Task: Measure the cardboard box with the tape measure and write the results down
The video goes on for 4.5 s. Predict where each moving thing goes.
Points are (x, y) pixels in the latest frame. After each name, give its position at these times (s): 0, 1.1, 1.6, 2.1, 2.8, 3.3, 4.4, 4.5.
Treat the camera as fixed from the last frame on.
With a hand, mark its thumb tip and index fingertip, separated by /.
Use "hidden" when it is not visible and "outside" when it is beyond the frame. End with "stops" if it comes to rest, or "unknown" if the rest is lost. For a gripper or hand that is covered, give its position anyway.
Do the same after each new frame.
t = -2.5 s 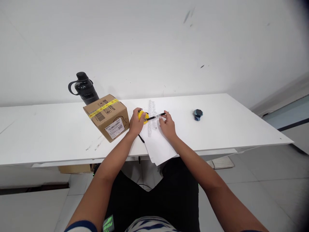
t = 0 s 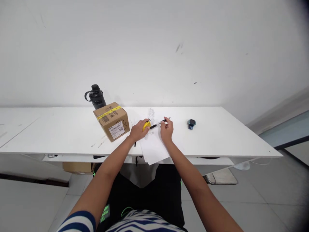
cardboard box with yellow tape: (112, 121) (115, 125) (125, 138) (125, 139) (124, 138) (119, 137) (121, 135) (121, 135)
yellow tape measure: (146, 126) (135, 127) (116, 119) (121, 123) (120, 123) (108, 113) (129, 125) (137, 128)
black pen: (159, 123) hidden (151, 139) stops
left hand: (148, 127)/(149, 120) (104, 122)/(97, 118) (110, 127)/(112, 119) (110, 127)/(114, 120) (109, 126)/(113, 122) (100, 134)/(98, 130) (106, 129)/(106, 120) (107, 128)/(107, 120)
right hand: (164, 122)/(164, 118) (138, 123)/(142, 119) (112, 118)/(113, 111) (119, 131)/(118, 115) (116, 128)/(118, 111) (103, 116)/(109, 97) (126, 131)/(124, 114) (135, 135)/(135, 116)

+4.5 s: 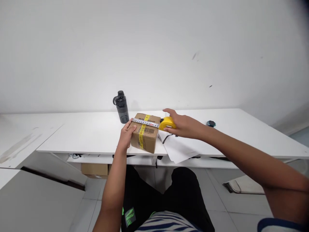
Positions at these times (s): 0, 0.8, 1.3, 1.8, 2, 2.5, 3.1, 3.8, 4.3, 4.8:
cardboard box with yellow tape: (145, 133) (142, 132) (146, 136) (140, 144) (146, 149) (150, 139) (151, 138) (150, 135) (151, 140) (146, 118)
yellow tape measure: (167, 123) (153, 114) (147, 117) (145, 109) (141, 127) (140, 124) (142, 123) (172, 120) (136, 124) (183, 117)
left hand: (136, 125)/(133, 118) (129, 125)/(126, 119) (137, 126)/(133, 119) (125, 148)/(122, 139) (129, 151)/(125, 146) (141, 138)/(132, 132) (140, 138)/(131, 128) (139, 136)/(131, 128) (140, 137)/(130, 129) (155, 129)/(144, 121)
right hand: (166, 129)/(163, 113) (149, 118)/(146, 101) (143, 122)/(141, 103) (142, 110)/(146, 94) (139, 124)/(140, 110) (137, 128)/(135, 110) (142, 129)/(135, 114) (172, 125)/(166, 109) (135, 128)/(130, 113) (182, 119)/(183, 109)

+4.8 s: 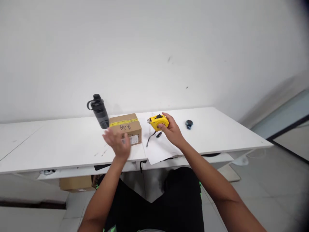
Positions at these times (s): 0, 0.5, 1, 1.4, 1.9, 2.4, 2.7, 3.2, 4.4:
yellow tape measure: (159, 122) (155, 125) (146, 124) stops
black pen: (160, 134) (160, 134) (170, 122) (164, 129) stops
left hand: (133, 136)/(122, 128) (158, 130)/(152, 125) (148, 124)/(139, 120) (147, 123)/(141, 119) (145, 125)/(139, 123) (146, 124)/(140, 119) stops
right hand: (157, 124)/(159, 113) (168, 124)/(168, 121) (168, 117)/(165, 122) (156, 125)/(157, 129) (154, 129)/(157, 133) stops

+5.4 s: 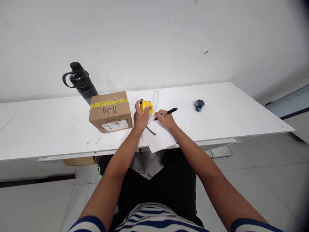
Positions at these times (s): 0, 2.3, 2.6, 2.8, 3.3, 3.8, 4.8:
yellow tape measure: (147, 107) hidden (142, 106) (143, 106) (146, 105) (153, 109) (154, 109)
black pen: (166, 114) (160, 102) (161, 102) (162, 102) (164, 102) (170, 100) (170, 102)
right hand: (156, 113)/(158, 118) (164, 105)/(166, 102) (165, 104)/(166, 101) (166, 104)/(167, 100) (165, 104)/(168, 98) (164, 104)/(172, 95) (164, 106)/(170, 103)

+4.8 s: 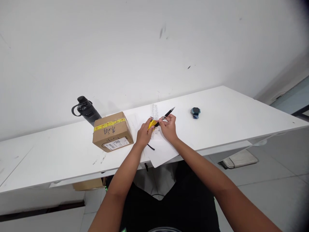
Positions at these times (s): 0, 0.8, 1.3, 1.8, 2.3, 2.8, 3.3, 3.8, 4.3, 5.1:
cardboard box with yellow tape: (113, 131) (113, 131) (113, 131) (113, 131) (113, 131) (113, 131) (113, 131) (113, 131) (113, 131) (115, 139)
yellow tape measure: (153, 124) (147, 123) (147, 123) (147, 123) (147, 123) (147, 123) (148, 123) (148, 123) (111, 126) (110, 124)
black pen: (165, 116) (160, 124) (160, 125) (166, 118) (169, 114) (163, 116) (171, 115) (164, 124) (151, 142) (151, 142)
left hand: (152, 127)/(150, 118) (145, 122)/(141, 117) (145, 122)/(142, 117) (146, 122)/(142, 117) (145, 121)/(142, 117) (146, 122)/(142, 117) (146, 122)/(143, 116) (147, 123)/(142, 116) (90, 151)/(88, 135) (99, 138)/(94, 132)
right hand: (160, 120)/(166, 116) (154, 125)/(159, 125) (154, 125)/(159, 124) (166, 123)/(167, 115) (168, 117)/(172, 109) (164, 120)/(164, 118) (169, 118)/(170, 114) (164, 118)/(163, 114) (107, 131)/(109, 112) (108, 129)/(105, 121)

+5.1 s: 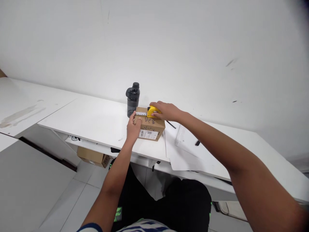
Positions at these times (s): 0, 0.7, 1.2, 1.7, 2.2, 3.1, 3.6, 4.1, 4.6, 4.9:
cardboard box with yellow tape: (149, 126) (149, 124) (149, 125) (150, 126) (150, 126) (150, 127) (144, 127) (137, 132) (139, 135) (139, 136)
yellow tape measure: (154, 111) (163, 113) (149, 104) (145, 103) (153, 110) (158, 114) (150, 99) (139, 114) (130, 115) (130, 117)
left hand: (140, 118)/(135, 111) (139, 118)/(135, 111) (140, 111)/(132, 106) (146, 113)/(144, 109) (145, 113)/(144, 111) (146, 114)/(144, 110) (129, 127)/(129, 118) (123, 123)/(126, 119) (130, 125)/(130, 120) (130, 125)/(126, 117)
right hand: (152, 114)/(149, 107) (162, 116)/(159, 107) (147, 104)/(149, 95) (144, 106)/(145, 96) (152, 113)/(153, 105) (156, 117)/(157, 109) (144, 103)/(149, 91) (136, 117)/(136, 107) (127, 118)/(124, 107) (127, 120)/(123, 109)

